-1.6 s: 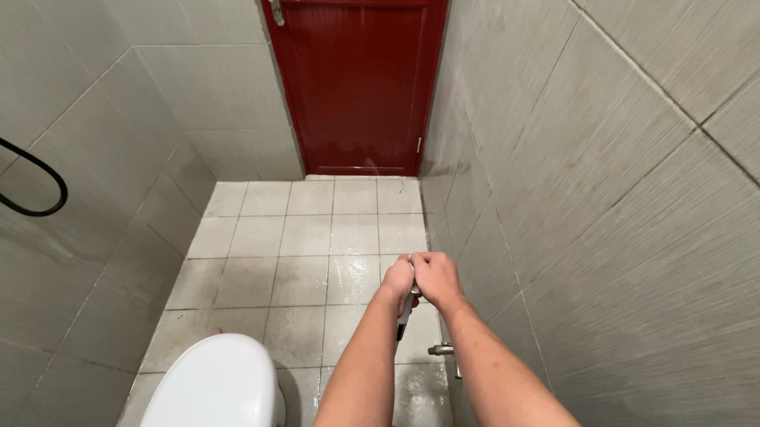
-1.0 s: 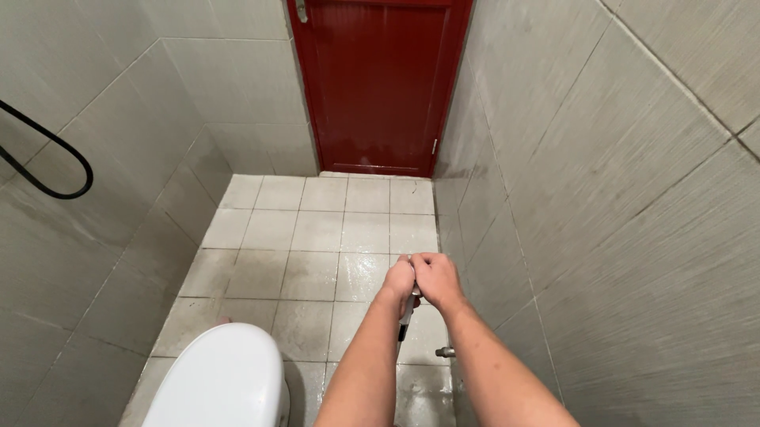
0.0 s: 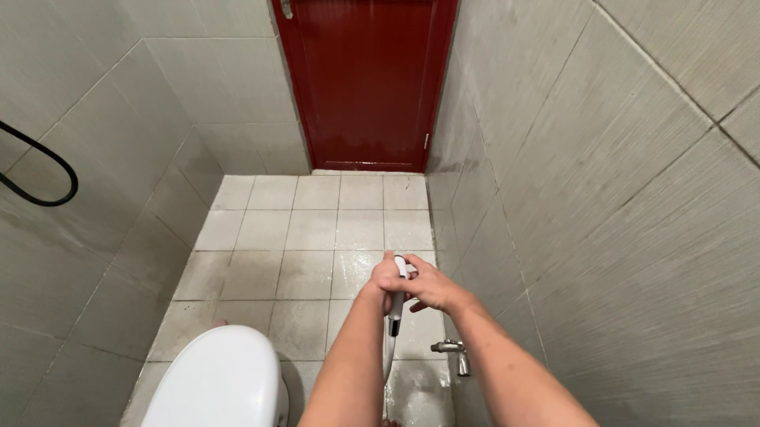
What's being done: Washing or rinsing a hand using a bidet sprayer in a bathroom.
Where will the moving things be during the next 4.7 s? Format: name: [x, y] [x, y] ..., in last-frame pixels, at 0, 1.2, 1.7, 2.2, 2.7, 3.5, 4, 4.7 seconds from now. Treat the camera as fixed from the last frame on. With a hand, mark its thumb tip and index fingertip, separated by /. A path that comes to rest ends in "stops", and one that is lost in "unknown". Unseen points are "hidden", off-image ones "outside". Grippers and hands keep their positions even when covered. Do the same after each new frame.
white handheld bidet sprayer: [398, 291] [399, 277] [397, 264] [397, 268] [395, 267] [401, 269] [406, 271] [413, 269]
left hand: [389, 250]/[412, 261] [394, 241]/[393, 244] [378, 209]/[387, 216] [381, 203]/[389, 221] [380, 207]/[388, 224] [365, 225]/[384, 238] [378, 235]/[389, 248] [390, 233]/[402, 250]
right hand: [384, 284]/[401, 255] [393, 281]/[395, 245] [389, 267]/[396, 235] [388, 269]/[398, 241] [386, 271]/[398, 248] [391, 256]/[406, 244] [392, 256]/[408, 254] [400, 257]/[415, 248]

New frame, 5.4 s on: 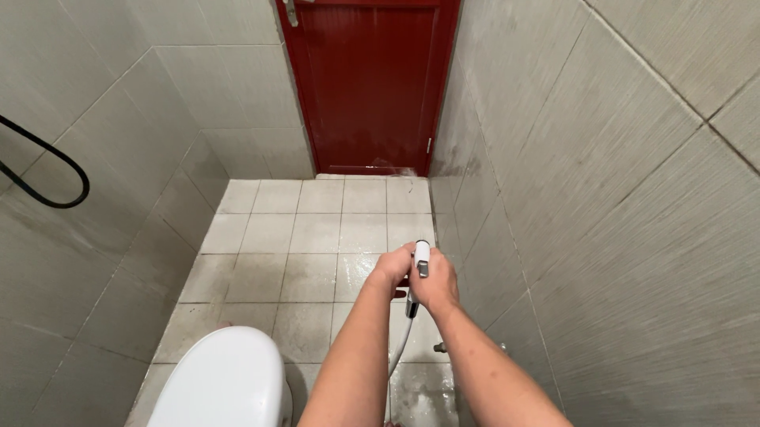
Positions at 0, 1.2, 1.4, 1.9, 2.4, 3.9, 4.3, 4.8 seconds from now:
white handheld bidet sprayer: [420, 270] [407, 268] [410, 268] [418, 273] [419, 272] [398, 291] [396, 292] [404, 283]
left hand: [415, 243]/[420, 260] [398, 242]/[408, 258] [400, 242]/[408, 259] [406, 253]/[414, 268] [407, 252]/[416, 268] [381, 277]/[390, 286] [388, 295]/[386, 294] [376, 283]/[383, 293]
right hand: [412, 260]/[424, 260] [404, 265]/[409, 258] [402, 261]/[416, 258] [408, 261]/[425, 263] [409, 260]/[425, 262] [388, 279]/[388, 291] [386, 283]/[386, 294] [391, 274]/[397, 286]

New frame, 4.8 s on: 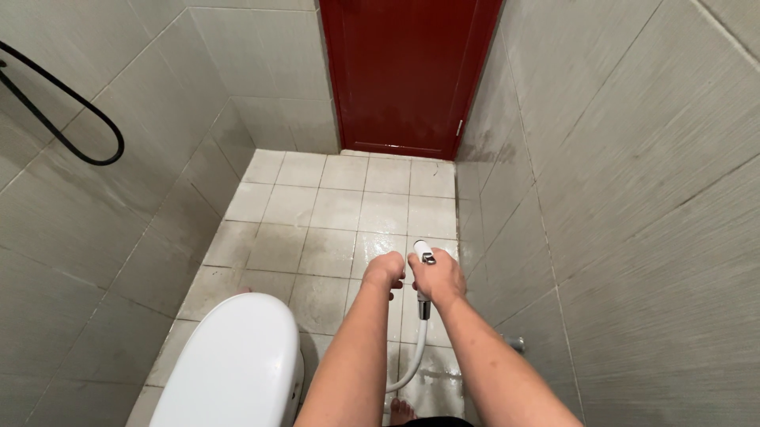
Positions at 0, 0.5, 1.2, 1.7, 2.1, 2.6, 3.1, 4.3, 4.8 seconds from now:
white handheld bidet sprayer: [425, 266] [421, 265] [420, 267] [416, 266] [410, 267] [375, 251] [337, 237] [317, 223] [324, 195]
left hand: [396, 263]/[402, 273] [393, 239]/[411, 263] [395, 239]/[407, 263] [393, 236]/[407, 263] [386, 233]/[401, 262] [364, 220]/[370, 240] [324, 207]/[335, 226] [303, 202]/[316, 218] [312, 174]/[323, 190]
right hand: [413, 255]/[418, 268] [408, 255]/[414, 266] [405, 258]/[409, 271] [404, 259]/[404, 268] [395, 260]/[393, 270] [357, 250]/[351, 255] [320, 233]/[317, 239] [302, 219]/[303, 222] [312, 192]/[309, 195]

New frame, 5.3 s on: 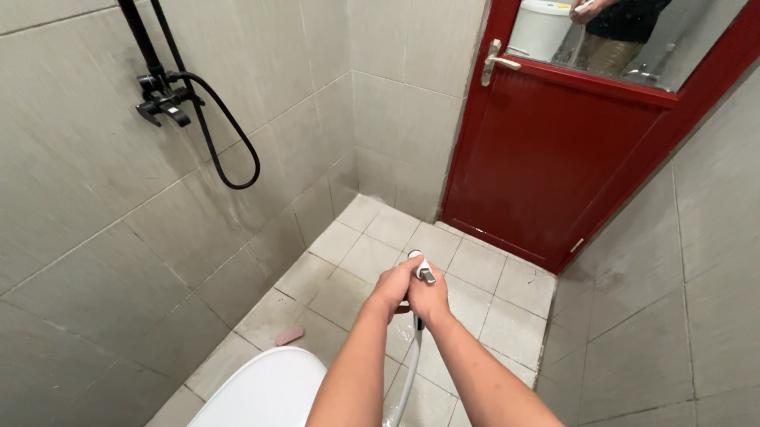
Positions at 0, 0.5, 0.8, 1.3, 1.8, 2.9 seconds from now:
white handheld bidet sprayer: [424, 279] [424, 277] [425, 277] [424, 277] [430, 277] [453, 283]
left hand: [419, 258]/[421, 268] [419, 258]/[421, 269] [420, 258]/[422, 269] [420, 258]/[423, 269] [426, 260]/[428, 270] [436, 267]/[439, 276]
right hand: [409, 269]/[404, 271] [406, 266]/[402, 265] [406, 264]/[405, 266] [406, 263]/[404, 266] [412, 262]/[410, 267] [445, 247]/[436, 279]

